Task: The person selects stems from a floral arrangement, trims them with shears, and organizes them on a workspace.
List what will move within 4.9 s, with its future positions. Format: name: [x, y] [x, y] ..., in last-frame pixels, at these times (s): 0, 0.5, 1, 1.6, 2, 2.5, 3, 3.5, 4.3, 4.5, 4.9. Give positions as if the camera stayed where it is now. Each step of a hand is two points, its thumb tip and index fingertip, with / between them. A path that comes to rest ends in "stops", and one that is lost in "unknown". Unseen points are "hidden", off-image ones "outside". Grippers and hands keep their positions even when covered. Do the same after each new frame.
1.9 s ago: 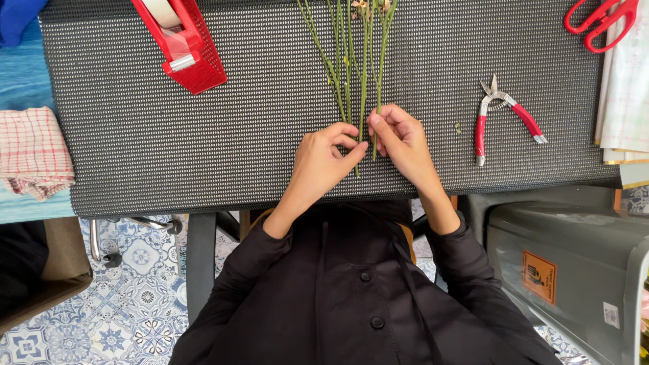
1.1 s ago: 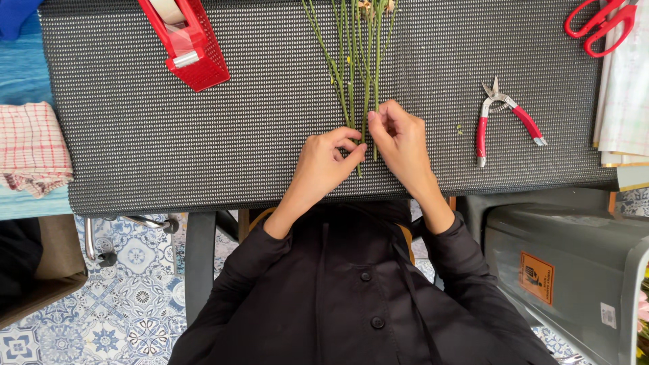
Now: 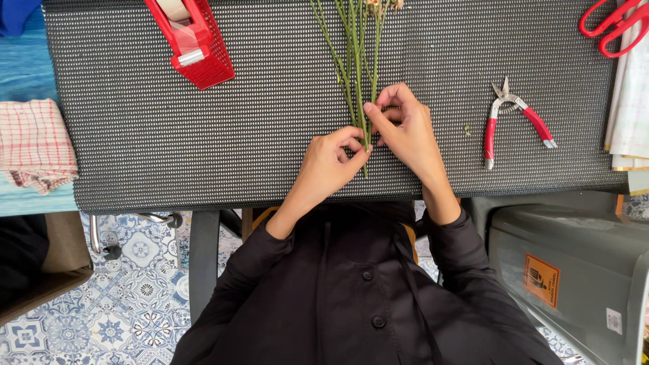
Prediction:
bunch of mixed flower stems: [359, 66] [360, 66] [362, 67] [362, 68] [361, 71] [364, 69] [364, 53] [381, 46] [482, 41] stops
left hand: [364, 151]/[369, 139] [369, 143]/[368, 120] [376, 148]/[369, 130] [355, 132]/[348, 142] [350, 140]/[346, 147] [365, 143]/[354, 135] [366, 135]/[358, 133] [376, 128]/[365, 132] [642, 352]/outside outside [634, 324]/[634, 326]
right hand: [368, 106]/[380, 106] [375, 103]/[382, 97] [369, 112]/[384, 95] [372, 105]/[384, 92] [371, 106]/[383, 92] [370, 107]/[384, 91] [374, 121]/[379, 100] [415, 156]/[421, 132] outside outside outside

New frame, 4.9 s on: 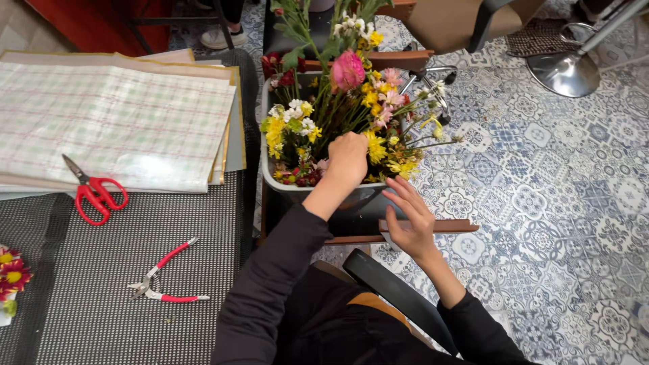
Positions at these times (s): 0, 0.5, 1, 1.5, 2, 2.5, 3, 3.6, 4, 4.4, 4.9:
yellow chrysanthemum stem: [360, 109] [360, 109] [360, 109] [360, 109] [360, 109] [360, 109] [360, 109] [360, 114] [366, 110] [366, 108] [341, 100]
pale pink chrysanthemum stem: [385, 109] [385, 109] [385, 109] [385, 109] [385, 109] [385, 109] [385, 109] [386, 101] [390, 95] [395, 100] [360, 87]
left hand: [355, 157]/[358, 155] [349, 159]/[342, 161] [345, 140]/[343, 148] [345, 155]/[335, 154] [335, 160]/[339, 150] [341, 132]/[345, 135] [332, 152]/[334, 151] [333, 146]/[331, 151] [346, 141]/[345, 124] [350, 136]/[349, 124] [342, 128]/[335, 143]

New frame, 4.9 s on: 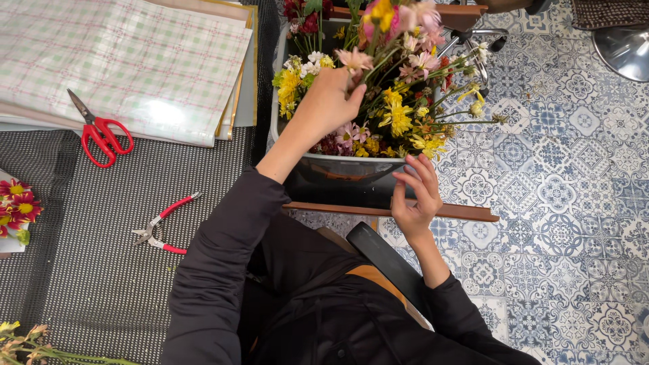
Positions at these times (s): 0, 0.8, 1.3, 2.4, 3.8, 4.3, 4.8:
yellow chrysanthemum stem: [367, 56] [324, 64] [334, 60] [417, 97] [391, 118] [232, 197] [185, 241]
pale pink chrysanthemum stem: [390, 41] [341, 54] [357, 79] [324, 50] [416, 78] stops
left hand: [363, 90]/[353, 107] [341, 91]/[327, 102] [334, 100]/[319, 107] [337, 86]/[339, 96] [371, 137]/[380, 133] [300, 160]/[305, 166] [273, 179]/[276, 179]
right hand: [403, 177]/[395, 175] [357, 116]/[369, 79] [343, 102]/[341, 77] [399, 106]/[392, 91] [383, 134]/[392, 103] [401, 189]/[394, 177] [348, 206]/[339, 194]

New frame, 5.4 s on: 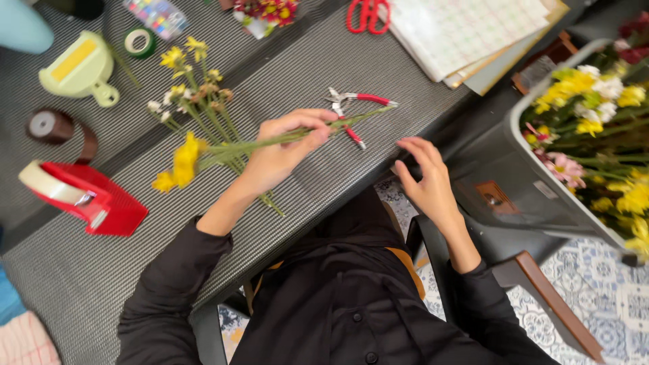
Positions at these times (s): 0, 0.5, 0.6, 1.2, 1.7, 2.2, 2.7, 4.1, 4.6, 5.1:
red-handled pruning shears: [352, 109] [352, 109] [350, 109] [330, 129] [298, 148] [300, 145] [302, 146] [314, 152] stops
yellow chrysanthemum stem: [276, 140] [206, 197] [196, 196] [161, 188] [162, 187] [164, 186] [166, 186] [166, 184] [175, 189] [172, 184]
left hand: [329, 136]/[332, 131] [240, 169]/[235, 164] [226, 168]/[221, 165] [181, 160]/[182, 159] [187, 162]/[187, 157] [191, 162]/[192, 157] [194, 162]/[195, 156] [197, 159]/[201, 155] [221, 175]/[208, 170] [219, 168]/[205, 164]
right hand: [397, 161]/[398, 142] [339, 141]/[361, 94] [342, 141]/[363, 94] [334, 164]/[308, 137] [298, 175]/[279, 156] [303, 174]/[283, 153] [310, 174]/[286, 154] [325, 175]/[305, 159] [327, 178]/[297, 165] [332, 178]/[301, 163]

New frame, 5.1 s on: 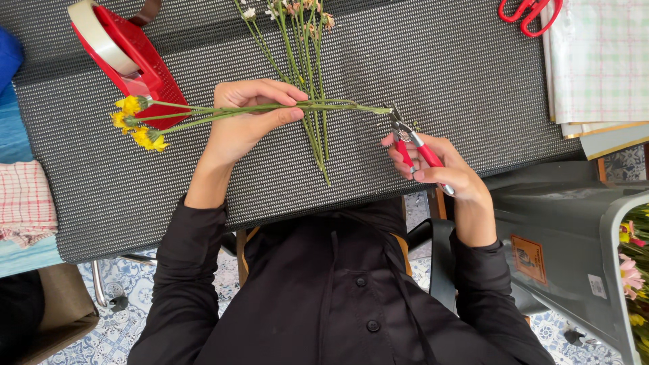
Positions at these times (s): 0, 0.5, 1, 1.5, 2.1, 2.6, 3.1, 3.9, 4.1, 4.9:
red-handled pruning shears: [409, 141] [409, 145] [416, 147] [454, 122] [465, 102] stops
yellow chrysanthemum stem: [251, 109] [251, 104] [261, 106] [240, 102] [254, 94] [261, 70] [270, 54] [283, 60] stops
left hand: [308, 115]/[296, 103] [310, 114]/[301, 102] [323, 110]/[314, 101] [300, 108]/[297, 104] [292, 102]/[285, 110] [289, 78]/[271, 75] [295, 50]/[272, 52] [294, 132]/[281, 137] [304, 134]/[294, 139] [310, 143]/[300, 142]
right hand: [415, 179]/[385, 144] [412, 180]/[398, 166] [412, 179]/[401, 162] [434, 153]/[455, 116] [435, 122]/[489, 96] [411, 118]/[446, 86] [299, 131]/[313, 123] [324, 110]/[321, 119] [323, 108]/[318, 115] [325, 109]/[325, 111]

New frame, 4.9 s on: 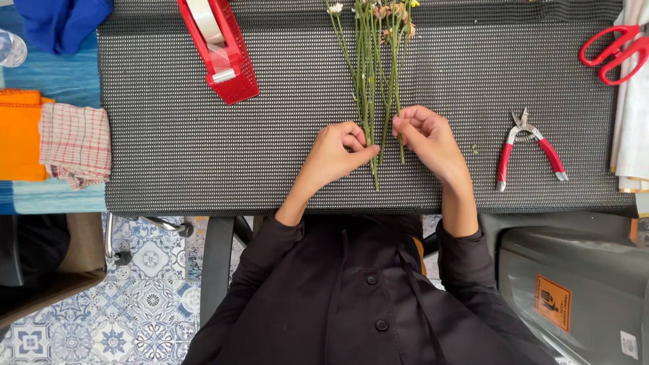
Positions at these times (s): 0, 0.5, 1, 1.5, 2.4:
left hand: [373, 149]/[362, 146] [372, 149]/[365, 154] [372, 137]/[369, 147] [374, 143]/[372, 143] [367, 136]/[371, 144]
right hand: [394, 119]/[393, 121] [393, 122]/[392, 123] [385, 125]/[381, 120] [384, 126]/[396, 121] [393, 118]/[401, 110]

